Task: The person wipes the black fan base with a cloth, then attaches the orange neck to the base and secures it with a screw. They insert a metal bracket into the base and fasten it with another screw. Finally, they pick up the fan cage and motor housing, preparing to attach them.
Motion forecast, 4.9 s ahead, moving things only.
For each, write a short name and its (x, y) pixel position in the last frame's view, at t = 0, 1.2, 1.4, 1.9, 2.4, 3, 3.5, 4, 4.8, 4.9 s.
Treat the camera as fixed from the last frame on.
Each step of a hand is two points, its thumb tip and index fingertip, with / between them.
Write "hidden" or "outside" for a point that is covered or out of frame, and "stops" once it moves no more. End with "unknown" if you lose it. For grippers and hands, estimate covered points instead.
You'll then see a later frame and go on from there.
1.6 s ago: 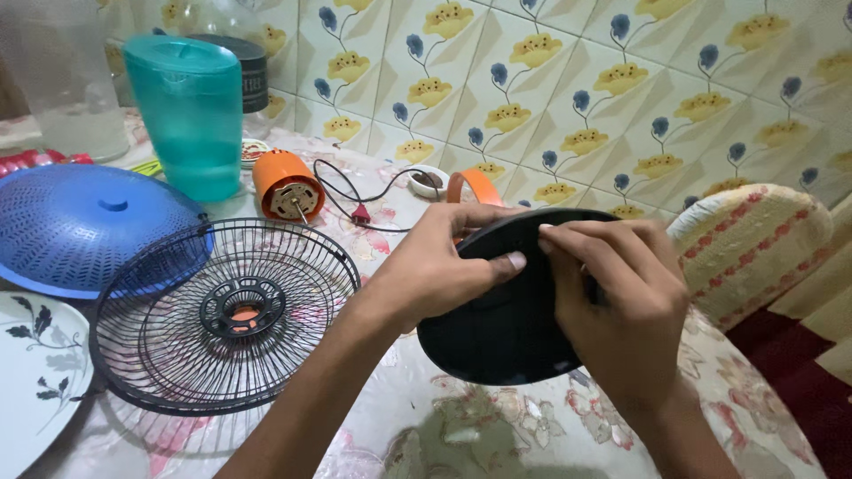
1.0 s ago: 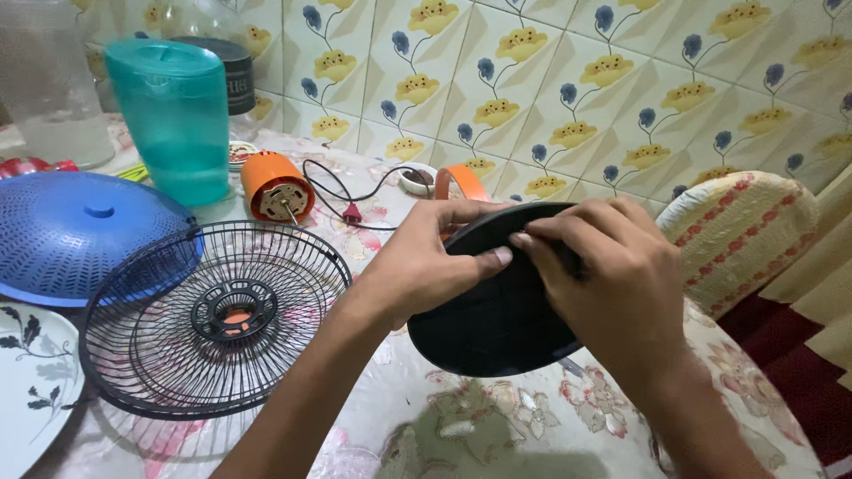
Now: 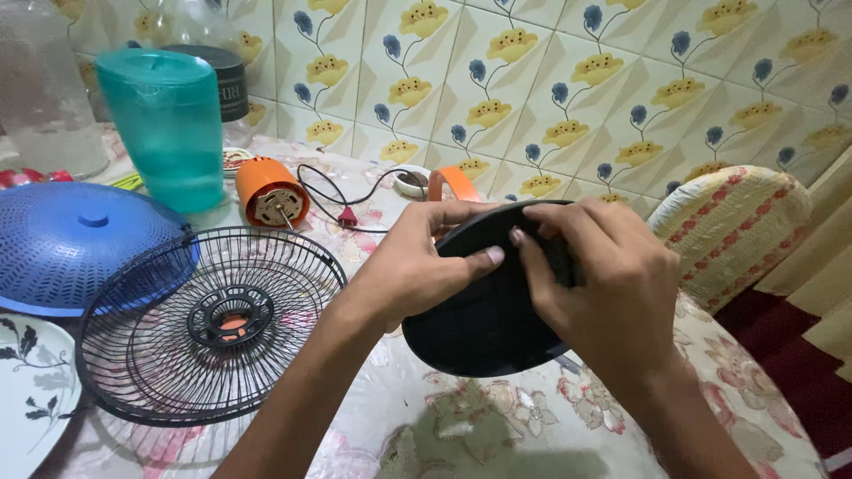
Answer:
black oval fan base: (503, 287) (508, 289) (509, 280) (501, 266) (489, 240) (488, 228) (522, 270) (524, 280) (530, 291) (532, 291)
orange curved fan neck: (454, 182) (466, 185) (467, 183) (447, 175) (434, 169) (453, 175) (469, 181) stops
small silver screw: hidden hidden hidden hidden hidden (609, 222) (539, 247) (532, 247) hidden hidden
left hand: (497, 260)/(504, 228) (503, 258)/(509, 223) (502, 254)/(511, 219) (480, 231)/(482, 200) (463, 222)/(464, 194) (451, 209)/(454, 186) (493, 242)/(496, 213) (504, 256)/(508, 219) (520, 266)/(519, 224) (520, 266)/(519, 222)
right hand: (523, 235)/(529, 219) (531, 247)/(520, 229) (517, 225)/(519, 214) (489, 224)/(476, 208) (598, 220)/(599, 196) (610, 228)/(631, 213) (546, 254)/(563, 219) (539, 262)/(547, 237) (545, 282)/(545, 263) (544, 282)/(547, 264)

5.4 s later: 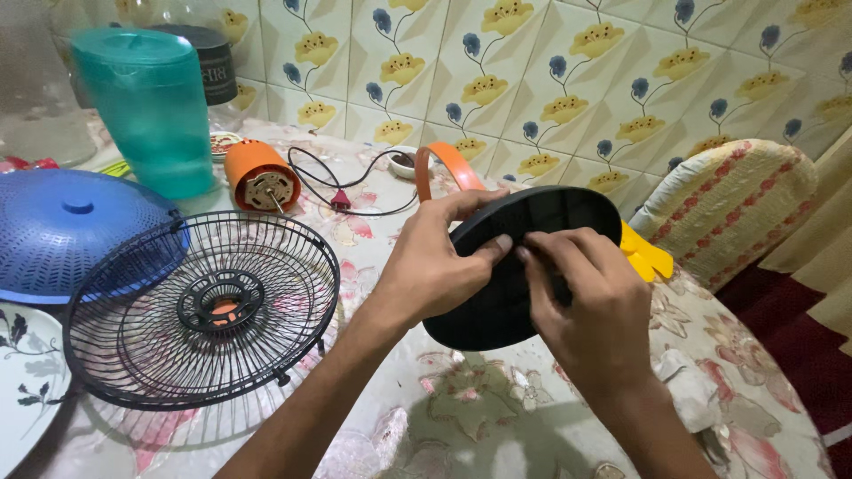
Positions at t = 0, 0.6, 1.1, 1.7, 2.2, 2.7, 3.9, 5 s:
black oval fan base: (516, 269) (517, 272) (515, 273) (514, 275) (516, 277) (514, 275) (515, 275) (446, 187)
orange curved fan neck: (453, 162) (459, 162) (459, 163) (462, 163) (466, 162) (465, 161) (473, 162) (381, 116)
left hand: (504, 242)/(501, 197) (504, 251)/(504, 201) (506, 252)/(504, 202) (504, 252)/(508, 204) (501, 255)/(512, 202) (495, 246)/(512, 202) (488, 258)/(510, 204) (396, 169)/(407, 126)
right hand: (529, 256)/(537, 238) (533, 259)/(539, 242) (530, 260)/(539, 249) (530, 264)/(539, 249) (529, 262)/(539, 254) (527, 261)/(543, 249) (527, 261)/(538, 251) (524, 265)/(520, 252)

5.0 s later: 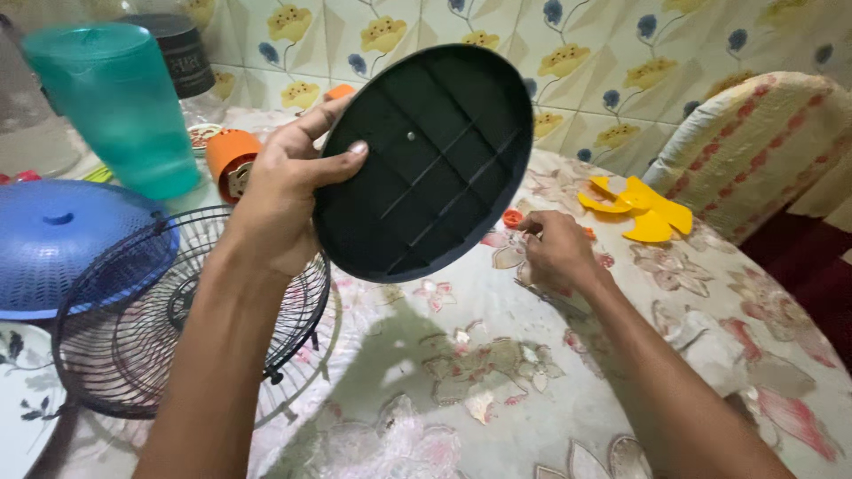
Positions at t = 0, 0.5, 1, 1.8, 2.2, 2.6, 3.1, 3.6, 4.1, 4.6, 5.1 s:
black oval fan base: (422, 165) (425, 178) (438, 191) (470, 189) (482, 194) (493, 202) (504, 206) (508, 208) (510, 206) (515, 197) (512, 198)
orange curved fan neck: (341, 93) (338, 99) (360, 94) (366, 69) (380, 67) (388, 46) (396, 66) (396, 77) stops
small silver screw: (410, 136) (416, 148) (428, 163) (461, 152) (467, 157) (479, 153) (490, 158) (495, 160) (497, 154) (505, 151) (507, 155)
small silver screw: hidden hidden (572, 151) (571, 158) hidden hidden hidden hidden hidden hidden (487, 169)
left hand: (363, 150)/(374, 102) (369, 160)/(382, 109) (378, 175)/(398, 118) (405, 181)/(423, 102) (409, 188)/(430, 103) (416, 160)/(438, 101) (419, 173)/(439, 114) (422, 171)/(434, 126) (423, 164)/(435, 126) (436, 165)/(446, 123) (443, 167)/(454, 121)
right hand: (525, 240)/(520, 227) (513, 238)/(516, 233) (587, 147)/(592, 133) (579, 154)/(586, 149) (593, 150)/(608, 143) (614, 149)/(626, 157) (627, 148)/(643, 148) (634, 152)/(647, 154) (631, 154)/(649, 155) (600, 191)/(607, 159) (515, 199)/(509, 150)

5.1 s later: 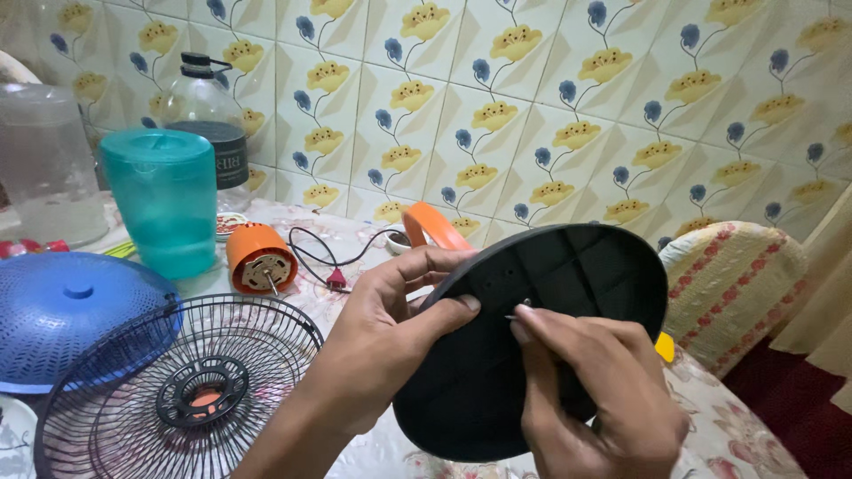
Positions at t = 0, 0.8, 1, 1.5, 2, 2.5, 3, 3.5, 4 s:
black oval fan base: (530, 341) (515, 331) (516, 330) (510, 328) (512, 329) (509, 337) (505, 340) (504, 346) (510, 347)
orange curved fan neck: (437, 228) (410, 215) (408, 209) (404, 205) (404, 206) (406, 213) (419, 227) (418, 231) (425, 232)
left hand: (472, 307)/(483, 266) (481, 306)/(488, 265) (483, 312)/(488, 268) (483, 308)/(484, 266) (486, 313)/(480, 272) (486, 318)/(484, 274) (483, 317)/(487, 280) (482, 321)/(486, 287) (486, 324)/(492, 287)
right hand: (533, 343)/(532, 307) (524, 342)/(521, 310) (523, 339)/(520, 309) (522, 336)/(523, 309) (516, 332)/(525, 312) (514, 332)/(526, 327) (504, 332)/(518, 337) (502, 330)/(516, 327) (527, 332)/(538, 315)

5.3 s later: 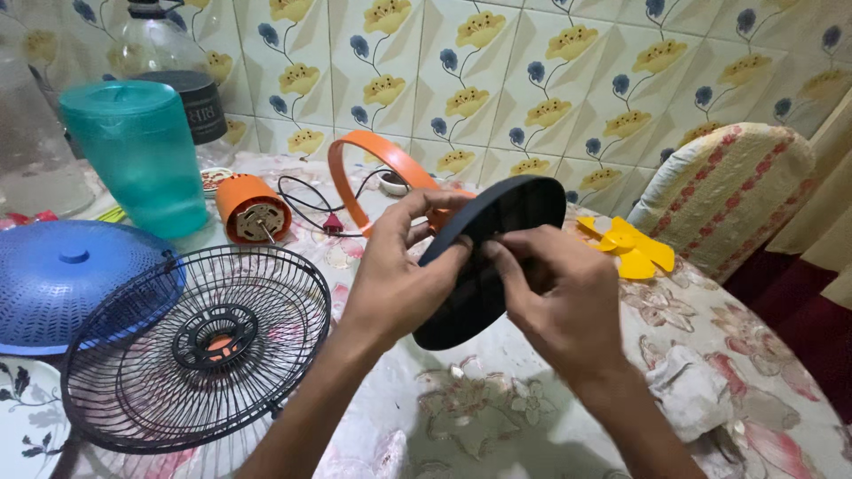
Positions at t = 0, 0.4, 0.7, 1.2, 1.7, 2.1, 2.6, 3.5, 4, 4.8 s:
black oval fan base: (489, 261) (446, 226) (432, 213) (445, 224) (452, 237) (461, 250) (469, 261) (460, 268) (464, 264) (469, 251)
orange curved fan neck: (394, 158) (351, 157) (342, 160) (353, 162) (359, 162) (365, 162) (381, 156) (377, 149) (384, 141) (380, 148)
small silver screw: hidden (443, 193) (423, 181) (440, 192) (451, 206) (466, 221) hidden hidden hidden (475, 222)
small silver screw: hidden (430, 205) (411, 194) (427, 204) (439, 217) (454, 230) hidden hidden hidden (464, 232)
small grey-handled screwdriver: hidden (545, 340) (565, 313) (536, 231) (494, 219) (513, 232) (510, 246) (508, 260) (512, 258) (521, 263)
left hand: (465, 245)/(467, 203) (395, 197)/(406, 165) (375, 181)/(389, 154) (393, 193)/(406, 166) (408, 204)/(422, 173) (431, 223)/(442, 193) (451, 235)/(453, 200) (444, 249)/(452, 210) (449, 247)/(460, 205) (444, 229)/(453, 189)
right hand: (498, 252)/(502, 240) (542, 345)/(555, 321) (565, 332)/(565, 323) (548, 261)/(531, 219) (514, 249)/(491, 210) (528, 254)/(498, 223) (509, 265)/(527, 247) (507, 263)/(498, 277) (516, 254)/(503, 271) (499, 273)/(497, 246)

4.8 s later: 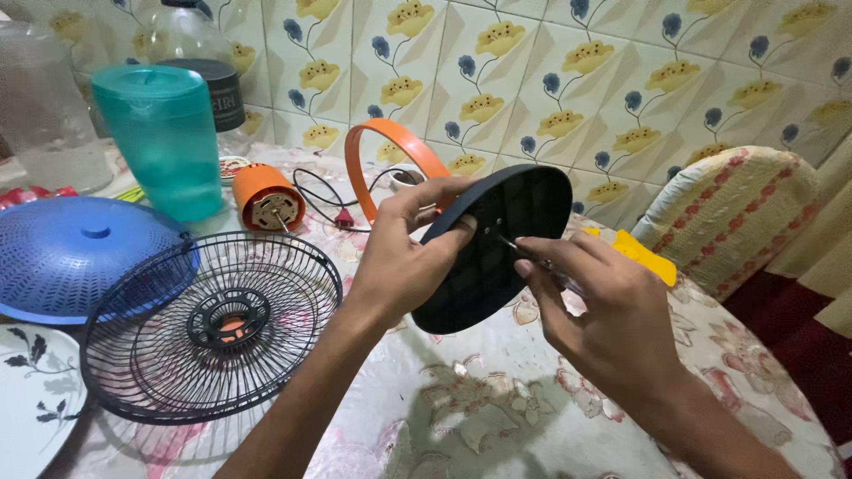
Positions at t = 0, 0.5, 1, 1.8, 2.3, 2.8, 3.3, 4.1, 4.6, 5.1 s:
black oval fan base: (491, 249) (491, 249) (490, 258) (496, 261) (496, 262) (475, 223) (412, 180) (435, 197) (465, 218) (468, 242)
orange curved fan neck: (411, 144) (408, 144) (407, 128) (416, 137) (426, 139) (399, 120) (339, 113) (371, 133) (391, 144) (398, 156)
small silver screw: (499, 221) (498, 223) hidden hidden hidden (479, 201) (407, 155) (423, 168) (462, 186) hidden
small silver screw: (487, 230) (486, 232) hidden hidden hidden (464, 210) (391, 167) (407, 180) (445, 196) hidden
small grey-handled screwdriver: (543, 263) (534, 261) (528, 266) (518, 264) (516, 266) (593, 295) (572, 348) (562, 344) (549, 338) (549, 338)
metal keyhole bracket: hidden hidden hidden hidden hidden (564, 283) (564, 283) (582, 204) (593, 152) (464, 205)
left hand: (468, 226)/(478, 189) (467, 230)/(480, 190) (469, 245)/(487, 204) (478, 247)/(497, 201) (474, 245)/(493, 201) (446, 205)/(457, 168) (355, 155)/(367, 130) (368, 162)/(389, 142) (408, 167)/(428, 162) (421, 186)/(446, 174)
right hand: (521, 271)/(520, 245) (517, 270)/(517, 244) (531, 252)/(518, 278) (515, 275)/(527, 272) (510, 279)/(519, 280) (570, 295)/(570, 297) (563, 351)/(572, 337) (494, 241)/(512, 225) (604, 162)/(610, 142) (474, 194)/(479, 193)

